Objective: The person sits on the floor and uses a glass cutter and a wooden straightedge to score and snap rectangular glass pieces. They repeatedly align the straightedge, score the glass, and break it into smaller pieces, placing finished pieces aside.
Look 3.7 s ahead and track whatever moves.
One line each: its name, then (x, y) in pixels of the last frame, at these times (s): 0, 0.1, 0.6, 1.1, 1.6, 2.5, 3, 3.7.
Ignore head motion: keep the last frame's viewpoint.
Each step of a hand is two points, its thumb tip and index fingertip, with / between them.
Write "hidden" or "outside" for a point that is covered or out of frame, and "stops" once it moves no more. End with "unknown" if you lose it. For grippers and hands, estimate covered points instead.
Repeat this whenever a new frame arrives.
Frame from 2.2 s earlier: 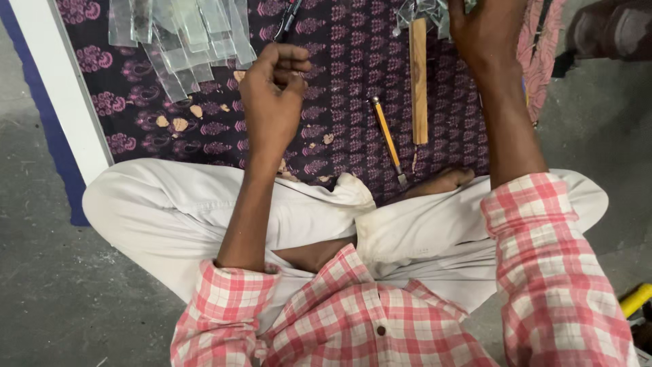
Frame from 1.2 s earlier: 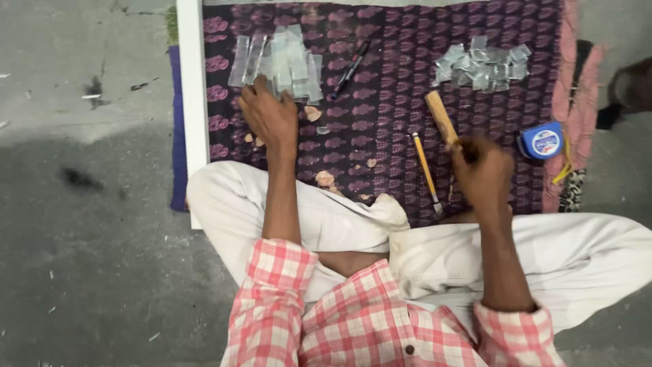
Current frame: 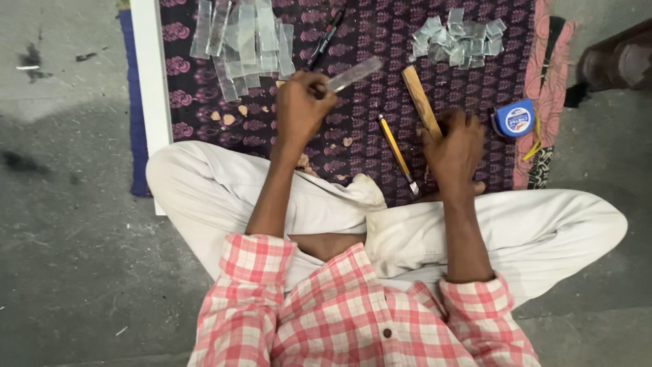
wooden straightedge: (426, 110) (428, 110) (347, 100) (342, 92) (342, 106) (344, 110) (344, 113) (344, 120)
yellow-handled glass cutter: (397, 153) (397, 153) (397, 153) (397, 153) (422, 109) (369, 121) (374, 138) (368, 133)
clear glass strip: (354, 74) (365, 88) (359, 95) (356, 90) stops
left hand: (330, 95)/(327, 85) (340, 102)/(338, 94) (329, 105)/(321, 71) (344, 120)/(327, 64) (345, 121)/(325, 64) (335, 112)/(327, 77) (338, 110)/(329, 93) (347, 121)/(336, 86)
right hand: (421, 131)/(441, 122) (426, 127)/(445, 114) (344, 128)/(360, 114) (346, 129)/(352, 112) (395, 117)/(406, 114) (351, 107)/(346, 91) (352, 120)/(349, 108) (353, 116)/(351, 99)

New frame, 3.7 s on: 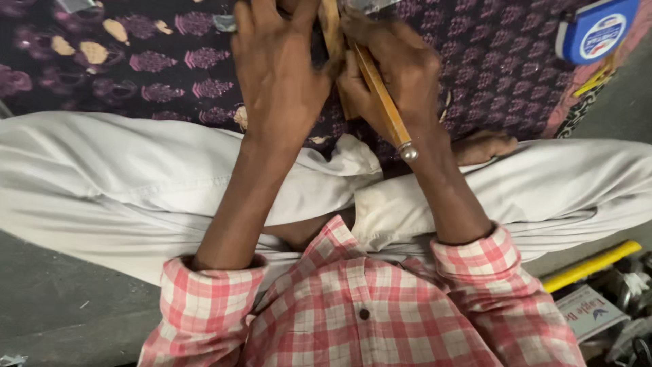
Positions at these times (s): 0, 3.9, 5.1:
wooden straightedge: (335, 46) hidden (554, 137)
yellow-handled glass cutter: (379, 90) (447, 106) (387, 119)
clear glass strip: (372, 4) hidden (386, 23)
right hand: (353, 52)/(352, 21) (406, 57)/(411, 41) (399, 130)/(381, 128)

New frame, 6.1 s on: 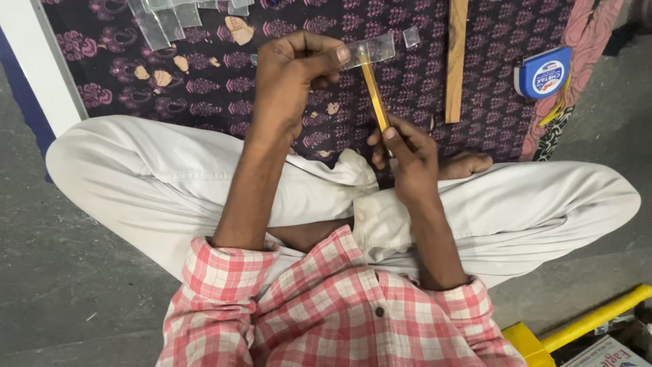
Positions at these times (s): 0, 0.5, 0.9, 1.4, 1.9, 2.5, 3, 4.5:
clear glass strip: (366, 52) (365, 51) (369, 51) (352, 55) (353, 50) (344, 51) (347, 50) hidden
left hand: (345, 52)/(342, 53) (343, 52)/(341, 52) (345, 52)/(342, 51) (345, 51)/(342, 51) (342, 57)/(329, 18) (339, 59)/(323, 15) (344, 57)/(326, 24) (232, 11)/outside
right hand: (389, 130)/(379, 114) (389, 130)/(377, 114) (386, 132)/(377, 112) (388, 134)/(375, 115) (380, 133)/(368, 117) (384, 133)/(375, 116) (417, 62)/(410, 21) outside

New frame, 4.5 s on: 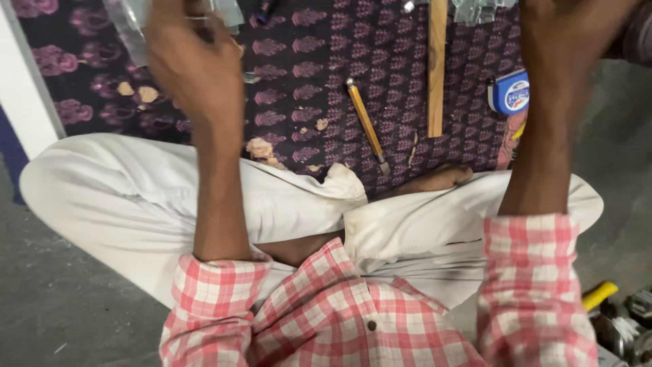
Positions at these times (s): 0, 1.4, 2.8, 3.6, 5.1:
wooden straightedge: (436, 65) (481, 99) (307, 93) (320, 114) (303, 108)
yellow-handled glass cutter: (367, 124) (425, 117) (334, 147) (334, 147) (396, 84)
clear glass strip: hidden (300, 43) (349, 77) stops
left hand: (222, 27)/(206, 13) (295, 83)/(272, 74) (331, 112)/(295, 48) (335, 112)/(308, 52) (340, 118)/(310, 61)
right hand: (479, 8)/outside (414, 116)/(430, 110) (337, 119)/(342, 93) (462, 121)/(468, 115) (410, 99)/(422, 86)

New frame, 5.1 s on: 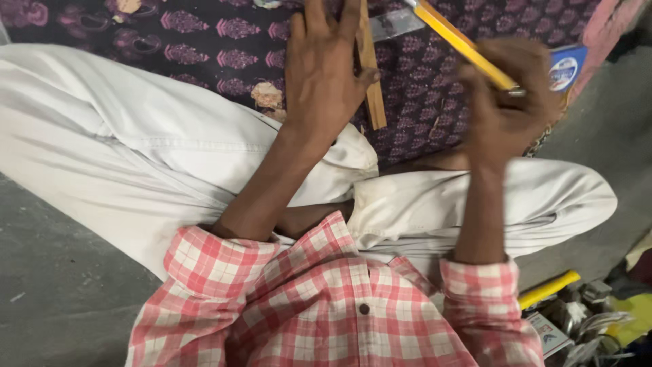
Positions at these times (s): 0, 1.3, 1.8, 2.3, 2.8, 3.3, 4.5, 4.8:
wooden straightedge: (370, 59) (365, 60) (365, 62) (365, 63) (367, 41) (365, 41) (365, 53) (365, 39)
yellow-handled glass cutter: (461, 44) (467, 132) (439, 73) (417, 89) (461, 71) (477, 55) (433, 67) (408, 114)
left hand: (372, 74)/outside (370, 70)/outside (362, 61)/(348, 4) (357, 55)/(346, 8) (369, 76)/outside (365, 73)/outside (352, 59)/(349, 4) (354, 59)/(352, 2)
right hand: (468, 65)/(490, 52) (433, 108)/(437, 101) (385, 33)/(396, 25) (376, 42)/(380, 28) (411, 50)/(419, 31) (424, 36)/(430, 23) (383, 34)/(376, 27) (380, 63)/(379, 46)

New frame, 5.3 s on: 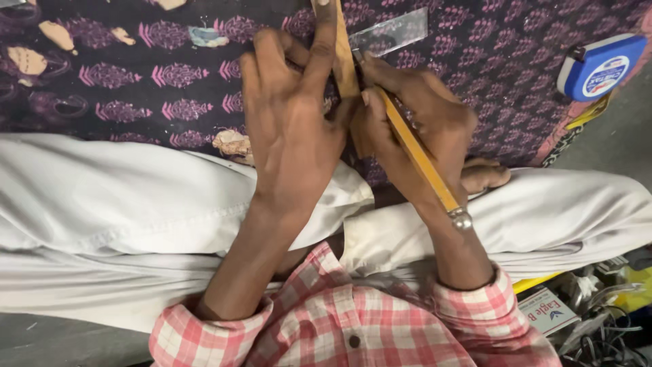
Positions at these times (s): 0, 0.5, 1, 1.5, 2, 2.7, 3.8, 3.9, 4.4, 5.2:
wooden straightedge: (345, 69) (349, 69) (362, 57) (371, 61) (372, 67) (373, 60) (407, 65) (403, 67) (406, 68) (411, 71)
yellow-handled glass cutter: (411, 145) (432, 174) (391, 163) (394, 154) (414, 160) (434, 138) (417, 152) (414, 153) (439, 157) (461, 150)
left hand: (344, 95)/(327, 5) (351, 106)/(336, 1) (366, 104)/(339, 16) (359, 107)/(333, 19) (364, 100)/(351, 18) (359, 82)/(353, 28) (392, 91)/(386, 18) (388, 94)/(382, 26) (390, 90)/(388, 24) (402, 80)/(403, 10)
right hand: (371, 93)/(375, 70) (397, 94)/(406, 68) (371, 108)/(384, 107) (375, 121)/(390, 103) (391, 110)/(402, 96) (377, 77)/(392, 65) (407, 106)/(423, 94) (407, 103)/(423, 94) (419, 97)/(436, 84) (420, 86)/(435, 74)

